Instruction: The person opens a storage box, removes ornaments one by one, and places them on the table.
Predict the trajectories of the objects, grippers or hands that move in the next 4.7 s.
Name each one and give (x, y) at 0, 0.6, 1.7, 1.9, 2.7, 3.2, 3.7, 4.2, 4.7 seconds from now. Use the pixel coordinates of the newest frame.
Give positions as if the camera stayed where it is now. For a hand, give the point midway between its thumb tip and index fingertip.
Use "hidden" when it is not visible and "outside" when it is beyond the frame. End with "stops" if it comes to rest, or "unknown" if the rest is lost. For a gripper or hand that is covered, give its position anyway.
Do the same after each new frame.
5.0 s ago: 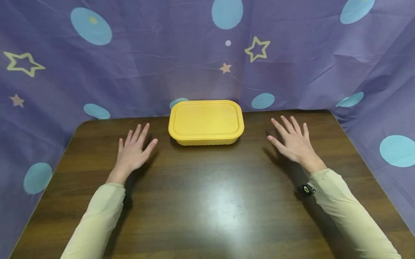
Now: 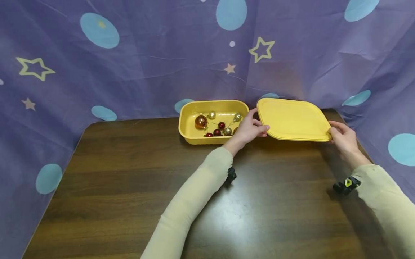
yellow plastic box lid: (294, 119) (298, 127) (289, 127) stops
left hand: (259, 118) (264, 127) (261, 133) (261, 133) (261, 132) (245, 133) (214, 133) (181, 135) (172, 130)

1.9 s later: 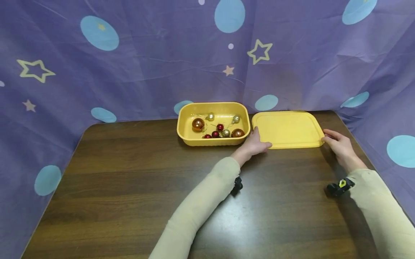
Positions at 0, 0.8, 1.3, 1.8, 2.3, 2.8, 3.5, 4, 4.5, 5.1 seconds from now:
left hand: (259, 135) (259, 134) (243, 134) (212, 134) (179, 136) (170, 131) (177, 123) (181, 122) stops
right hand: (318, 133) (310, 132) (287, 134) (267, 140) (252, 133) (240, 127) (236, 127) (229, 128) (225, 130) (224, 131)

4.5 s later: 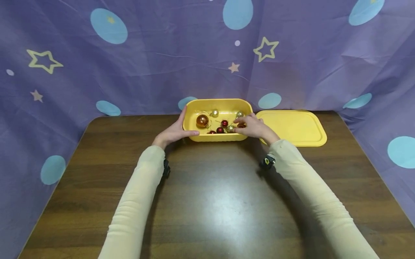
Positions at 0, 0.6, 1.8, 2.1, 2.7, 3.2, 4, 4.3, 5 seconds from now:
large copper ball ornament: (241, 126) (238, 124) (238, 131) (231, 142) (224, 151) (220, 154) (213, 152) (209, 151) (210, 152)
right hand: (229, 126) (227, 127) (231, 129) (225, 140) (220, 153) (217, 155) (209, 152) (205, 150) (222, 139)

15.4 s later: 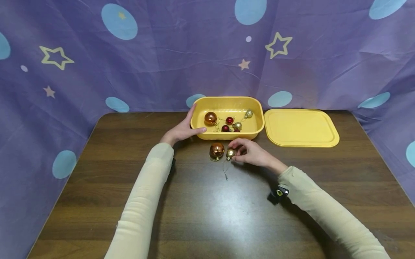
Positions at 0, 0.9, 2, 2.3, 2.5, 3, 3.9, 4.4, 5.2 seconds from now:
small dark red ball ornament: (225, 129) (225, 129) (225, 129) (224, 129) (223, 129) (223, 129) (227, 124) (233, 130) (238, 149)
right hand: (226, 153) (232, 141) (218, 124) (217, 127) (216, 129) (217, 130) (222, 123) (228, 129) (233, 148)

